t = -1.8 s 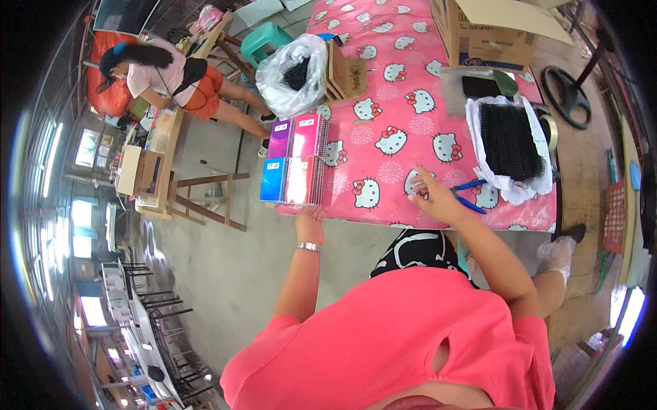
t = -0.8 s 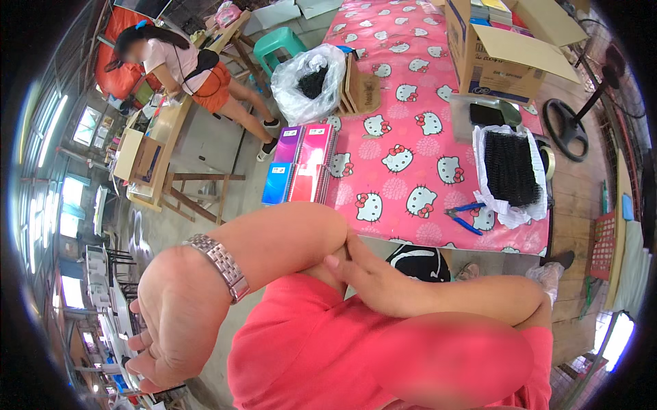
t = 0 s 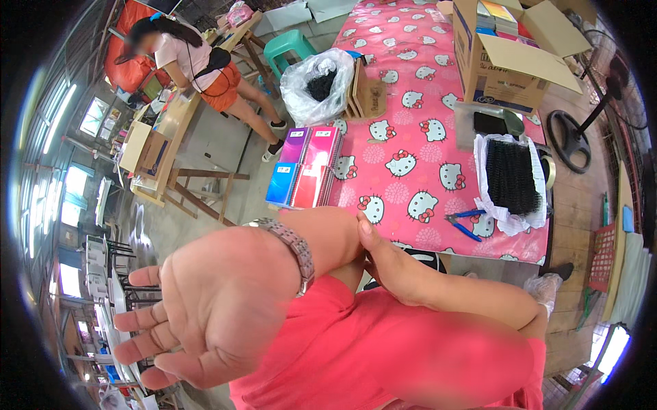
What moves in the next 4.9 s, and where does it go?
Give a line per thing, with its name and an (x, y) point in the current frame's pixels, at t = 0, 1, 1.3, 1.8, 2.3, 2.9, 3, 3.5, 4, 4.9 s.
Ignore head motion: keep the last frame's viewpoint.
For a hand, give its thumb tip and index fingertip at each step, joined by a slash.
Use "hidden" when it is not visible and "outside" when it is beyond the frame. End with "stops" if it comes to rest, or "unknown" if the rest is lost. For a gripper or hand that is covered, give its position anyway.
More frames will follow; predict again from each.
left hand: (163, 373)/(138, 378) (441, 58)/(428, 27) (412, 135)/(404, 110) (397, 172)/(388, 156) (399, 174)/(392, 157) (398, 174)/(391, 157) (396, 175)/(388, 158) (404, 172)/(398, 154) unknown
right hand: (360, 223)/(356, 215) (337, 300)/(336, 212) (435, 211)/(422, 180) (518, 14)/(517, 17) (505, 13)/(508, 25) (508, 10)/(510, 19) (505, 6)/(507, 15) (512, 11)/(515, 17) (506, 5)/(506, 10) (518, 11)/(521, 16)

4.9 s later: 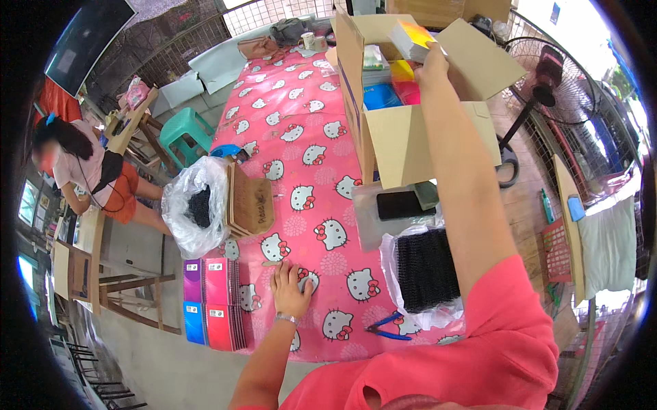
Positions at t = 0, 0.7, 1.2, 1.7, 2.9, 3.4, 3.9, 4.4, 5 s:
stack of yellow-orange unbound notebooks: (413, 40) (340, 358) (319, 361) (367, 352) (412, 384) (391, 384) (420, 388) stops
yellow-orange notebook: hidden hidden hidden hidden (370, 340) (354, 338) (360, 344) (359, 345) (364, 348)
black spiral binding coil: hidden hidden hidden (439, 307) hidden hidden (394, 349) (390, 352) (389, 358)
left hand: (309, 282)/(296, 266) (294, 341)/(326, 308) (309, 335)/(315, 325) (368, 332)/(364, 307) (364, 343)/(363, 329) (342, 348)/(330, 329) (369, 344)/(375, 336) (372, 352)/(375, 344) (378, 356)/(378, 347)
right hand: (426, 43)/(429, 47) (348, 348)/(360, 319) (365, 338)/(369, 314) (435, 306)/(440, 299) (409, 349)/(408, 329) (370, 353)/(389, 324) (390, 358)/(395, 331) (399, 357)/(392, 350) (393, 361)/(395, 348)

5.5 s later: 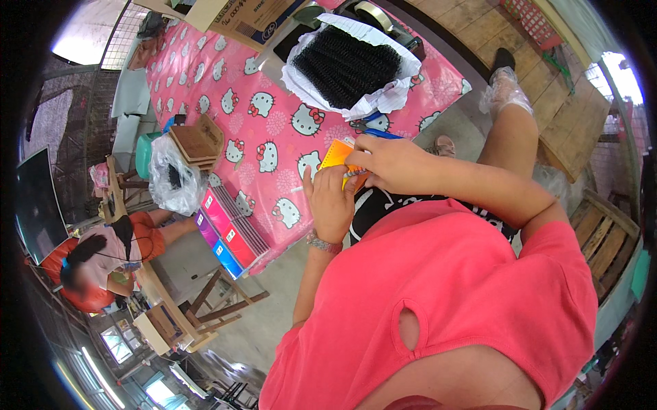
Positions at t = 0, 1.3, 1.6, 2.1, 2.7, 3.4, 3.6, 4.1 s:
black spiral binding coil: (356, 173) (337, 171) (335, 172) (332, 173) (317, 174) hidden hidden hidden
left hand: (353, 177)/(346, 168) (340, 181)/(332, 168) (339, 179)/(328, 167) (337, 179)/(328, 166) (321, 180)/(313, 172) (323, 180)/(316, 175) stops
right hand: (368, 179)/(359, 165) (358, 178)/(359, 170) (354, 177)/(355, 170) (357, 176)/(357, 173) (337, 173)/(336, 170) (334, 177)/(334, 173) (330, 172)/(329, 168) (344, 177)/(343, 172)

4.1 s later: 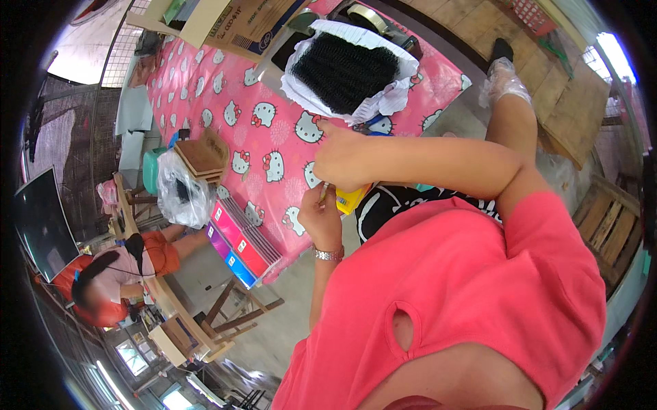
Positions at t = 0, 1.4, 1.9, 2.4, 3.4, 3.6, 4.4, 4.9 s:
blue-handled pliers: (374, 125) (382, 141) (386, 155) (332, 196) (390, 193) (385, 190) (385, 126) (385, 126)
yellow-orange notebook: (340, 189) (342, 169) (322, 164) (325, 161) (342, 171) (341, 173) (295, 223) (291, 214)
black spiral binding coil: hidden (331, 160) (310, 167) (314, 161) (358, 173) (358, 175) hidden hidden
left hand: (331, 187)/(323, 183) (319, 190)/(313, 184) (316, 192)/(310, 184) (318, 195)/(318, 189) (341, 192)/(332, 183) (341, 209)/(327, 207) (289, 204)/(289, 199) (339, 164)/(332, 154)
right hand: (351, 182)/(349, 177) (382, 147)/(385, 136) (380, 161)/(383, 150) (339, 208)/(327, 191) (401, 191)/(390, 181) (393, 187)/(385, 177) (342, 74)/(346, 68) (339, 57)/(336, 50)

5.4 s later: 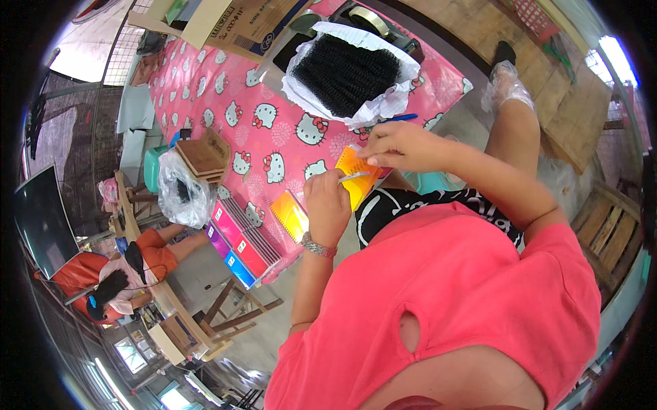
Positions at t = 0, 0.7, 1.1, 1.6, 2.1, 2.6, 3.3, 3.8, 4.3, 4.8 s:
blue-handled pliers: (393, 121) (393, 121) (393, 121) (393, 121) (393, 121) (393, 121) (393, 121) (393, 121) (393, 121) (386, 136)
yellow-orange notebook: (341, 180) (343, 175) (339, 182) (332, 185) (333, 184) (334, 184) (341, 182) (332, 193) (337, 195) (338, 176)
black spiral binding coil: (359, 161) (369, 167) (371, 175) (359, 183) (348, 180) (338, 182) (341, 178) (330, 183) (319, 187) (325, 170)
left hand: (341, 187)/(343, 175) (354, 178)/(350, 169) (362, 181)/(358, 172) (364, 184)/(359, 174) (354, 183)/(346, 175) (356, 183)/(341, 174) (345, 184)/(336, 174) (331, 186)/(323, 178) (327, 186)/(320, 178) (316, 193)/(309, 189)
right hand: (378, 158)/(365, 158) (384, 166)/(374, 161) (380, 180)/(372, 164) (379, 184)/(371, 170) (368, 190)/(367, 175) (367, 191)/(366, 180) (365, 185)/(360, 175) (346, 193)/(342, 185) (344, 188)/(340, 180) (379, 129)/(386, 123)

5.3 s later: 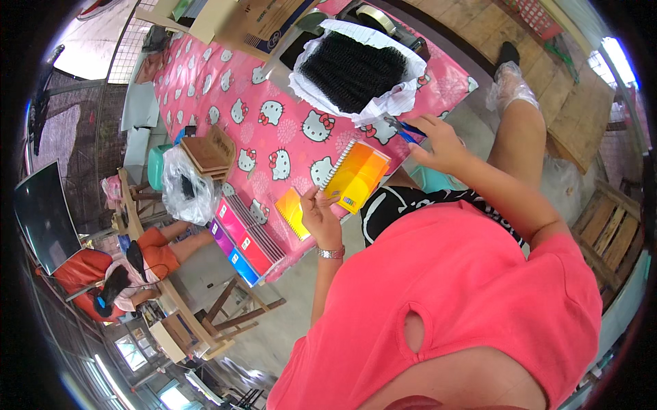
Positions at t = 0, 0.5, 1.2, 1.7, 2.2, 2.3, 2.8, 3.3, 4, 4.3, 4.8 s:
blue-handled pliers: (404, 129) (347, 201) (353, 210) (378, 170) (400, 133) (404, 126) stops
yellow-orange notebook: (347, 172) (345, 169) (342, 174) (302, 214) (296, 210) stops
yellow-orange notebook: hidden hidden hidden hidden (355, 175) (354, 175) (349, 175) (350, 176) (351, 180) (338, 183) (343, 185)
black spiral binding coil: (337, 166) (336, 167) (333, 172) (308, 204) (304, 196) (304, 196) (304, 196) (304, 196) hidden hidden hidden
black spiral binding coil: hidden hidden hidden hidden (330, 74) (334, 72) (365, 160) (373, 168) (365, 178) (355, 179) hidden
left hand: (324, 192)/(314, 187) (325, 195)/(319, 189) (317, 203)/(313, 198) (289, 196)/(285, 189) (341, 162)/(340, 158) (340, 163)/(338, 158) (343, 184)/(342, 173) (354, 181)/(348, 174) (359, 185)/(354, 172) (353, 185)/(351, 172) (351, 186)/(342, 178)
right hand: (409, 155)/(404, 126) (360, 213)/(342, 190) (359, 213)/(345, 200) (386, 135)/(380, 125) (337, 78)/(338, 76) (338, 71)/(338, 70) (377, 158)/(371, 152) (390, 165)/(381, 161) (378, 181)/(366, 165) (375, 186)/(364, 171) (367, 197)/(371, 190)

